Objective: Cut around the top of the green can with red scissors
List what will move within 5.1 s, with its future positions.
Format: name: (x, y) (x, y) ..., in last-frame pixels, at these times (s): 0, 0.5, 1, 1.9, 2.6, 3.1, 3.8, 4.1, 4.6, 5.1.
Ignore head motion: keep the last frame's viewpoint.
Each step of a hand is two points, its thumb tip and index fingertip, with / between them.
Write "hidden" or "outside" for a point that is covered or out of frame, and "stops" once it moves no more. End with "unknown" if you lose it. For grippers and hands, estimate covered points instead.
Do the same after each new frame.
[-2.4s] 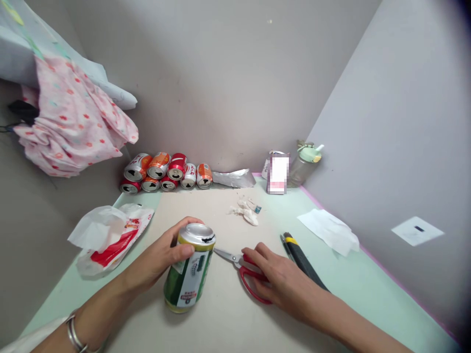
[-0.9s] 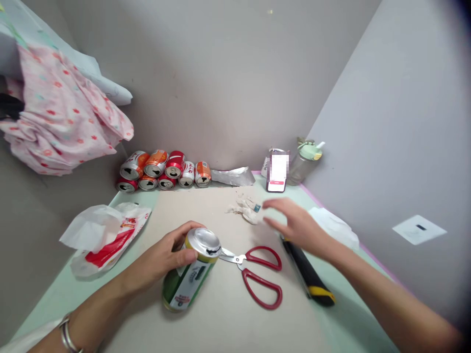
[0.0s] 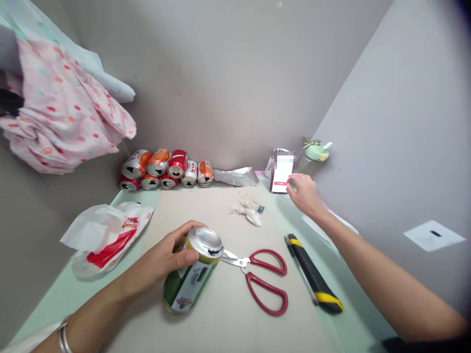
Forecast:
green beer can: (192, 271) (193, 271) (189, 269) (192, 264) (196, 272) (197, 267) (208, 246) (215, 235) (209, 234) (199, 229)
red-handled scissors: (255, 271) (255, 271) (255, 271) (280, 307) (279, 311) (281, 307) (281, 292) (287, 289) (285, 293) (289, 291)
left hand: (203, 252)/(211, 237) (204, 252)/(211, 237) (198, 248)/(209, 234) (208, 254)/(211, 233) (215, 266)/(218, 244) (216, 260)/(215, 237) (199, 226)/(206, 221) (201, 223)/(211, 235) (201, 223)/(199, 237) (199, 234)/(186, 217)
right hand: (283, 184)/(286, 178) (281, 187)/(284, 180) (266, 280)/(252, 272) (274, 350)/(257, 310) (267, 324)/(252, 310) (267, 324)/(251, 307) (264, 298)/(250, 290) (260, 285)/(263, 288) (262, 287)/(269, 302) (261, 291)/(277, 305)

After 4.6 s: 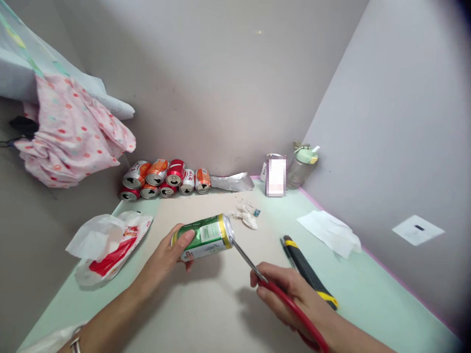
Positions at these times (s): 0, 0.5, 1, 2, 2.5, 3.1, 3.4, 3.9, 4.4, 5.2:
green beer can: (204, 237) (195, 233) (202, 237) (196, 235) (197, 234) (200, 237) (198, 240) (197, 235) stops
left hand: (196, 227)/(195, 241) (195, 237)/(182, 223) (194, 225)/(194, 238) (188, 224)/(187, 238) (190, 228)/(188, 233) (188, 223)/(190, 239) (188, 222)/(189, 240) (186, 220)/(194, 233) (188, 223)/(194, 237) (187, 225)/(188, 234)
right hand: (254, 285)/(262, 300) (253, 289)/(269, 302) (254, 284)/(269, 299) (257, 300)/(254, 298) (254, 293)/(261, 303) (249, 293)/(257, 294) (249, 295)/(260, 296) (263, 305)/(251, 300) (259, 297)/(252, 300) (257, 296)/(259, 300)

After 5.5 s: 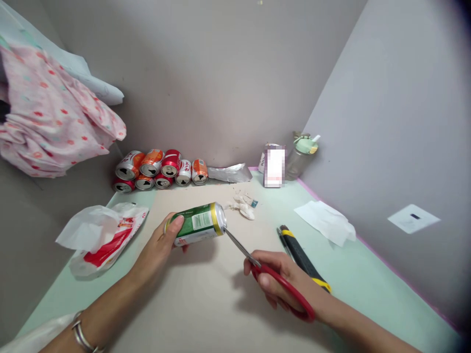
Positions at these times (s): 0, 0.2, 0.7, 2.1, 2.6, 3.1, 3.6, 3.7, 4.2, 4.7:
green beer can: (197, 224) (199, 225) (198, 224) (192, 228) (187, 224) (189, 224) (191, 226) (191, 226) (194, 230) (198, 232)
red-handled scissors: (266, 272) (265, 270) (264, 272) (252, 271) (255, 257) (256, 265) (258, 274) (259, 274) (260, 278) (260, 278)
left hand: (184, 215)/(189, 229) (186, 215)/(193, 228) (185, 216)/(189, 227) (182, 211)/(192, 218) (181, 211)/(181, 210) (178, 209)/(185, 217) (180, 211)/(187, 218) (179, 211)/(187, 218) (184, 213)/(191, 224) (189, 215)/(196, 228)
right hand: (254, 276)/(249, 281) (254, 276)/(247, 279) (246, 278)/(246, 276) (257, 271)/(237, 252) (276, 258)/(247, 242) (256, 270)/(241, 252) (248, 292)/(237, 263) (248, 291)/(237, 265) (251, 297)/(240, 271) (252, 282)/(243, 282)

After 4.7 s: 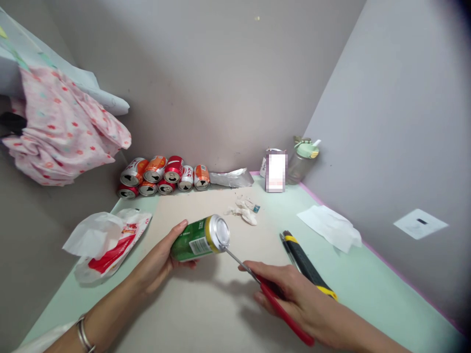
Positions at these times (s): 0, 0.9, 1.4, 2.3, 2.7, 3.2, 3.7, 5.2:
green beer can: (200, 238) (202, 243) (187, 231) (197, 236) (197, 237) (197, 236) (200, 236) (201, 238)
red-handled scissors: (263, 285) (264, 291) (260, 274) (261, 283) (260, 283) (261, 284) (263, 280) (266, 286)
left hand: (191, 221)/(198, 234) (192, 223)/(198, 235) (179, 224)/(180, 217) (186, 219)/(192, 228) (188, 220)/(192, 230) (187, 218)/(191, 229) (186, 219)/(193, 229) (190, 220)/(197, 232)
right hand: (255, 290)/(246, 290) (246, 313)/(268, 304) (247, 280)/(258, 283) (244, 305)/(256, 287) (243, 301)/(260, 293) (244, 304)/(267, 294) (246, 292)/(260, 293) (247, 312)/(251, 295)

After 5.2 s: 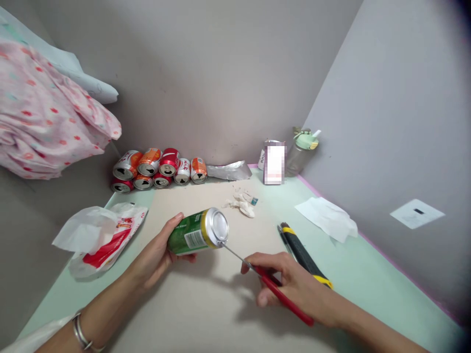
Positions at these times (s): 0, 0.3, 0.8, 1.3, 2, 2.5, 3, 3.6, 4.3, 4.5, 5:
green beer can: (197, 231) (199, 230) (193, 224) (198, 229) (197, 244) (196, 246) (187, 267) (183, 286) (195, 251) (196, 250) (185, 282)
red-handled scissors: (263, 277) (264, 274) (263, 269) (261, 271) (258, 279) (258, 275) (258, 286) (259, 286) (257, 281) (258, 277) (264, 292)
left hand: (186, 213)/(194, 226) (185, 214)/(193, 224) (175, 213)/(183, 215) (183, 213)/(192, 221) (208, 257)/(204, 232) (211, 269)/(204, 225) (208, 289)/(208, 246) (203, 297)/(209, 264) (208, 265)/(205, 239) (211, 261)/(203, 237) (207, 296)/(209, 263)
right hand: (245, 303)/(249, 286) (245, 287)/(252, 282) (247, 282)/(251, 275) (245, 292)/(251, 270) (240, 296)/(261, 288) (242, 294)/(255, 281) (246, 322)/(256, 295) (248, 320)/(245, 282) (242, 301)/(260, 292) (244, 296)/(258, 285) (255, 335)/(271, 306)

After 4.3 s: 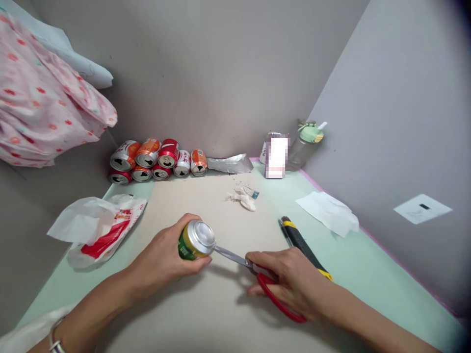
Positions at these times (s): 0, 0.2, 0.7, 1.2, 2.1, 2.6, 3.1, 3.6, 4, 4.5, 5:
green beer can: (195, 243) (196, 242) (186, 274) (191, 262) (192, 263) (191, 273) (194, 257) (192, 265) (196, 261) (191, 280) (189, 283)
red-handled scissors: (258, 273) (260, 269) (266, 284) (263, 279) (264, 277) (264, 280) (264, 281) (266, 280) (266, 281) (267, 288) (269, 290)
left hand: (209, 257)/(206, 231) (212, 253)/(204, 229) (208, 287)/(210, 255) (211, 271)/(210, 245) (212, 269)/(211, 245) (214, 274)/(213, 248) (211, 261)/(209, 240) (216, 269)/(212, 247) (214, 268)/(214, 242) (214, 307)/(217, 253) (214, 301)/(216, 258)
right hand: (243, 292)/(261, 284) (245, 287)/(259, 277) (257, 326)/(272, 297) (249, 307)/(269, 290) (249, 303)/(271, 288) (249, 307)/(263, 290) (246, 300)/(271, 293) (252, 309)/(269, 292) (248, 307)/(268, 294) (255, 327)/(265, 299) (257, 338)/(265, 299)

